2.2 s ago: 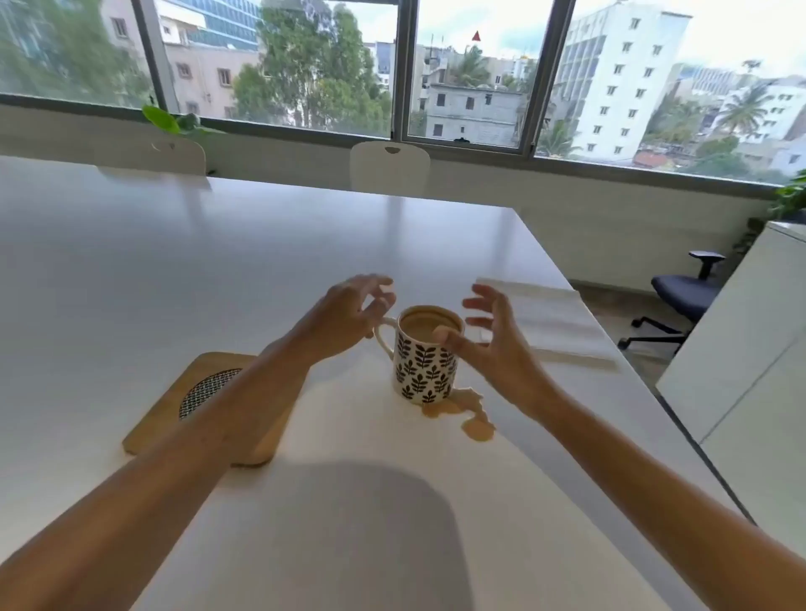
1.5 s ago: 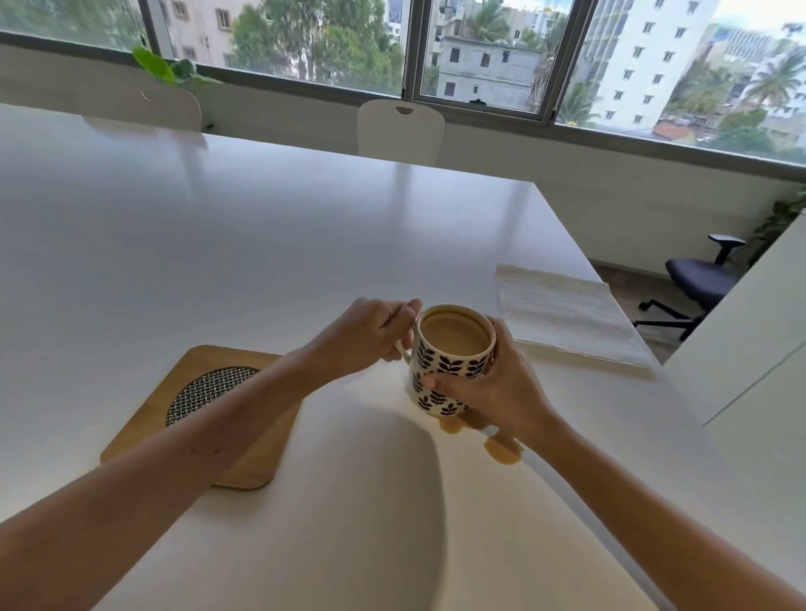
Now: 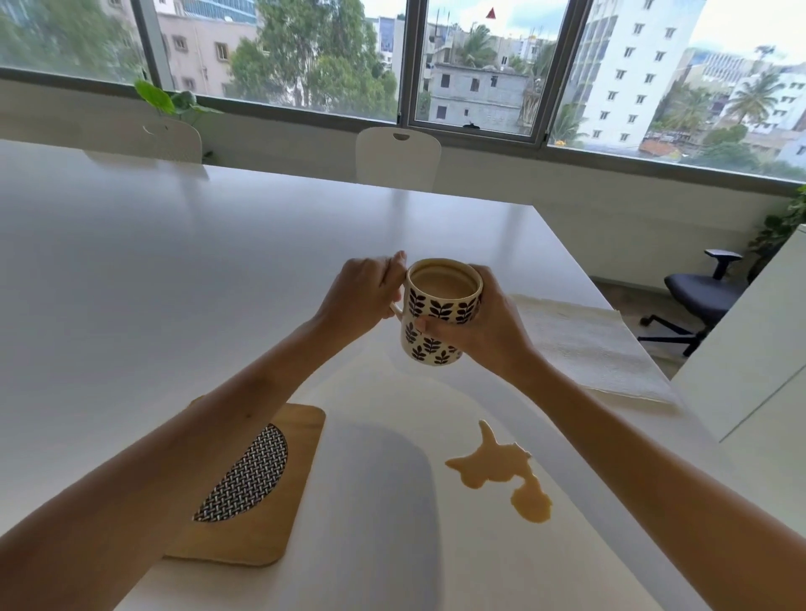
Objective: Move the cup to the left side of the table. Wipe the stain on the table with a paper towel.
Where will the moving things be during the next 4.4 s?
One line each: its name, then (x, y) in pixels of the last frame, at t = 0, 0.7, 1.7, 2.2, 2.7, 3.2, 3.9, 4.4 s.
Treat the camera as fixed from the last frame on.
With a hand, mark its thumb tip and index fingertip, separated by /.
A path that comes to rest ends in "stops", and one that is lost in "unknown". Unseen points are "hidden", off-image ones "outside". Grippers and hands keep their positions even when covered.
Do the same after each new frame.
leaf-patterned mug: (440, 311) (412, 310) stops
left hand: (399, 250)/(398, 291) (380, 263)/(376, 296) (366, 267)/(365, 259) (481, 285)/(485, 265) (575, 385)/(566, 364) (592, 394)/(567, 376) (573, 384)/(568, 379) (587, 355)/(583, 363)
right hand: (414, 324)/(448, 272) (393, 320)/(422, 281) (431, 341)/(443, 304) (583, 377)/(579, 369) (608, 391)/(600, 380) (614, 384)/(602, 373) (616, 387)/(601, 374) (622, 377)/(613, 393)

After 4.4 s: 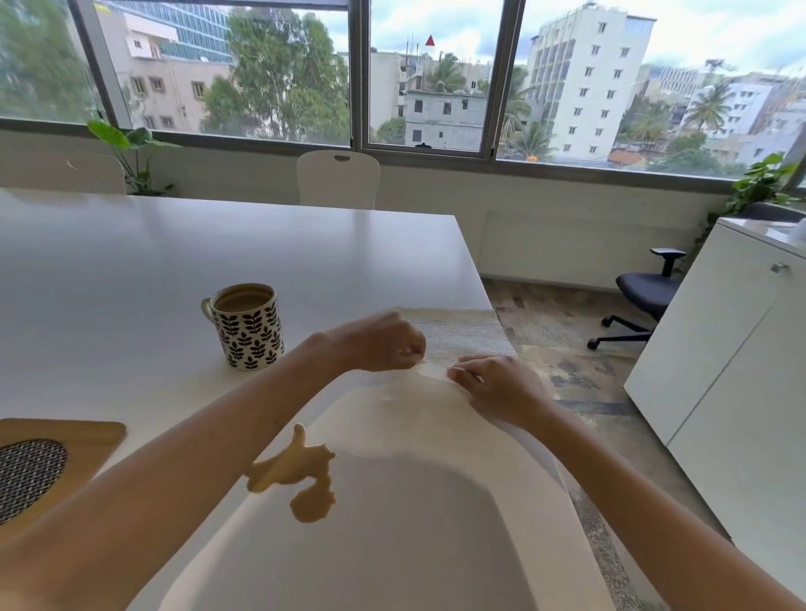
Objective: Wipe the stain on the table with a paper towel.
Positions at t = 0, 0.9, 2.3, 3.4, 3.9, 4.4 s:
white paper towel: (451, 339) (480, 278) (428, 329) (372, 353) (323, 423) (320, 444)
left hand: (415, 349)/(416, 358) (414, 270)/(408, 251) (396, 291)/(393, 234) (331, 338)/(325, 331) (169, 419)/(186, 404) (164, 418)/(182, 407)
right hand: (450, 369)/(452, 386) (515, 245)/(505, 212) (494, 373)/(457, 269) (365, 349)/(340, 338) (300, 467)/(263, 437) (275, 502)/(242, 476)

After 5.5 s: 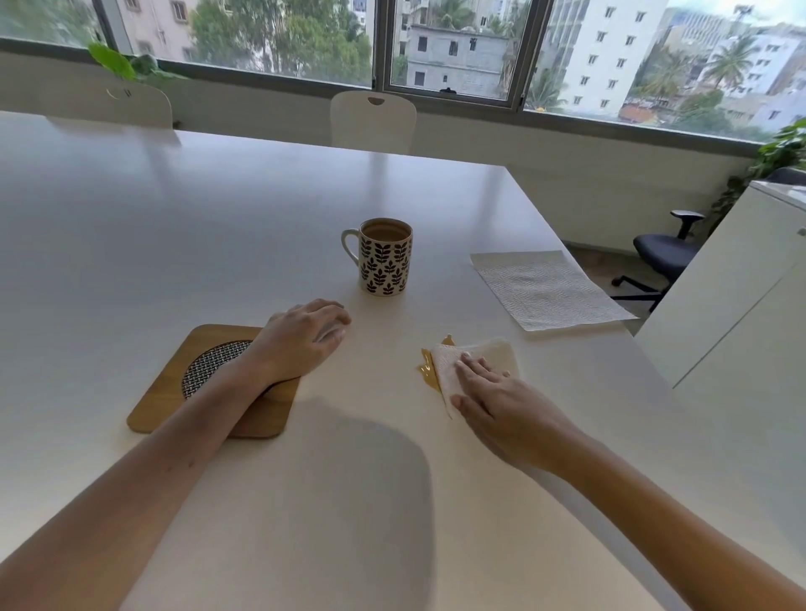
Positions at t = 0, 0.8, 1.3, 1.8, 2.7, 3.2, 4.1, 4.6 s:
white paper towel: (476, 370) (457, 333) (453, 379) (443, 378) (428, 417) (477, 325) (533, 325) (488, 321)
right hand: (455, 391)/(455, 355) (472, 330)/(452, 332) (483, 377)/(460, 389) (440, 401)/(422, 394) (453, 416)/(428, 425) (497, 326)/(482, 324) (535, 311)/(525, 307) (495, 322)/(484, 305)

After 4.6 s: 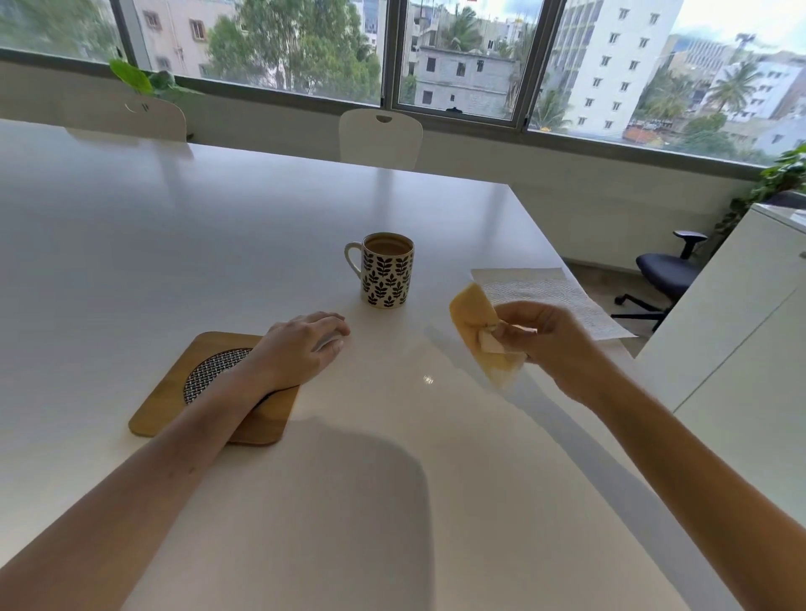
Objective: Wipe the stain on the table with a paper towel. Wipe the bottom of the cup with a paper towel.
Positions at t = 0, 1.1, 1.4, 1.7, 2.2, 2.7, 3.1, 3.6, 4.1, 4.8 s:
white paper towel: (485, 335) (451, 385) stops
white paper towel: (544, 292) (544, 292) (544, 292) (528, 281) (548, 240) (599, 74) (527, 180) (567, 142) (533, 175) (526, 179)
left hand: (341, 340)/(349, 333) (342, 340)/(348, 333) (342, 340)/(349, 331) (343, 342)/(353, 331) (425, 259)/(429, 247) (484, 242)/(482, 249) (467, 220)/(473, 215) (473, 178)/(499, 182) (406, 203)/(392, 179) (400, 206)/(396, 210)
right hand: (492, 337)/(481, 320) (520, 322)/(511, 309) (540, 304)/(543, 295) (524, 305)/(551, 304) (534, 291)/(533, 283) (541, 253)/(540, 242) (553, 253)/(572, 215) (519, 227)/(471, 242) (534, 243)/(531, 216) (532, 230)/(542, 232)

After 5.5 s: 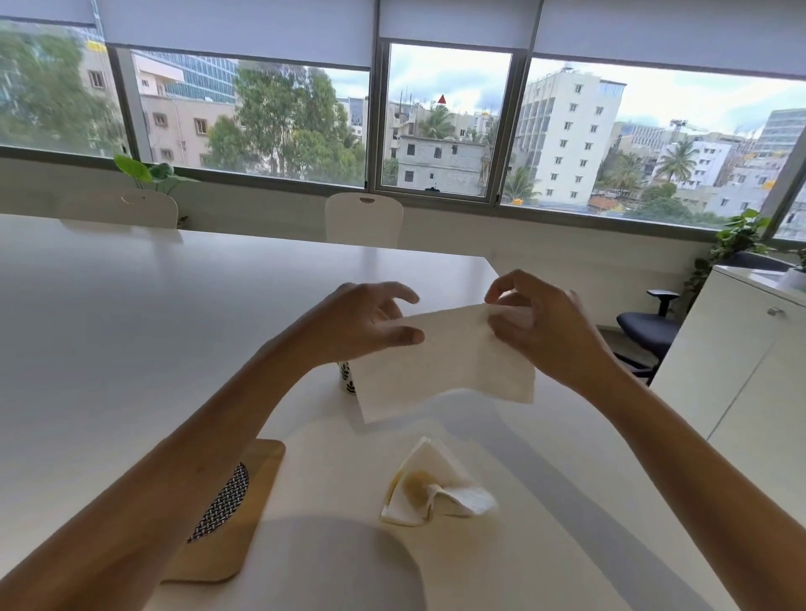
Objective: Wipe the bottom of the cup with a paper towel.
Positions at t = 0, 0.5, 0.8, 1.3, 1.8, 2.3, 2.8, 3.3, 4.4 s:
leaf-patterned mug: (349, 374) (349, 374) (349, 374) (349, 374) (349, 374) (350, 291) (308, 238) (286, 212) (301, 236)
white paper towel: (443, 359) (444, 355) (453, 344) (460, 325) (455, 350) (451, 368) (448, 369) (380, 354) (389, 353)
left hand: (423, 331)/(419, 299) (423, 303)/(448, 301) (416, 306)/(437, 300) (370, 288)/(380, 272) (338, 320)/(338, 342) (341, 324)/(336, 338) (337, 293)/(332, 302) (351, 266)/(348, 274) (361, 280)/(356, 294)
right hand: (494, 316)/(486, 302) (453, 312)/(441, 289) (439, 337)/(487, 258) (470, 317)/(458, 305) (464, 340)/(455, 338) (459, 357)/(451, 357) (454, 360)/(445, 359) (400, 325)/(378, 319) (410, 331)/(380, 311)

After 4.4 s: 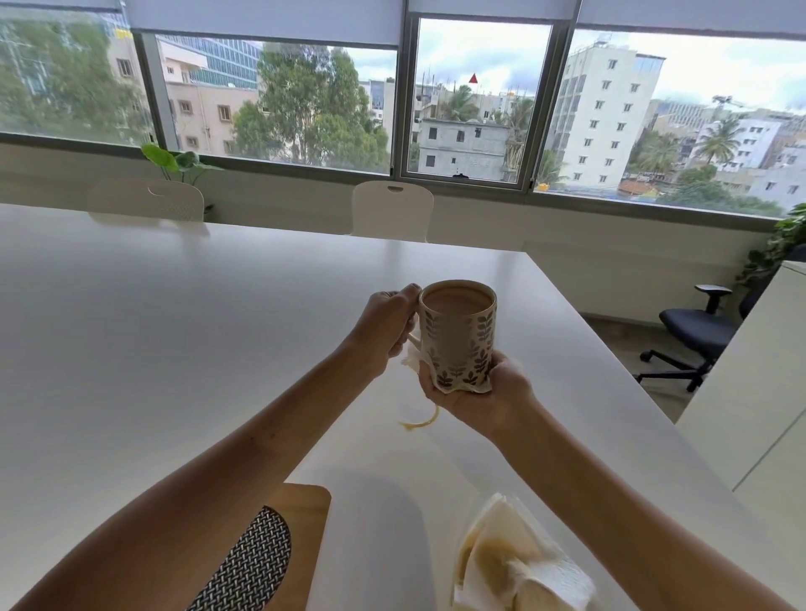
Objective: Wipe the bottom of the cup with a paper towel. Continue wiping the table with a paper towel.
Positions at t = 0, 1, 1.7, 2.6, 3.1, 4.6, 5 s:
leaf-patterned mug: (457, 335) (459, 339) (464, 334) (522, 352) (534, 365) (552, 379) (552, 379)
white paper towel: (447, 382) (446, 386) (478, 383) (590, 333) (580, 340) (519, 324) (453, 390)
left hand: (416, 295)/(413, 315) (421, 296)/(416, 316) (422, 296)/(420, 316) (476, 320)/(487, 339) (489, 340)/(503, 361) (491, 319)/(483, 314) (423, 371)/(429, 379)
right hand: (473, 356)/(436, 331) (483, 365)/(446, 364) (509, 374)/(482, 367) (608, 347)/(565, 342) (596, 355)/(568, 353) (559, 318)/(548, 323) (489, 324)/(456, 356)

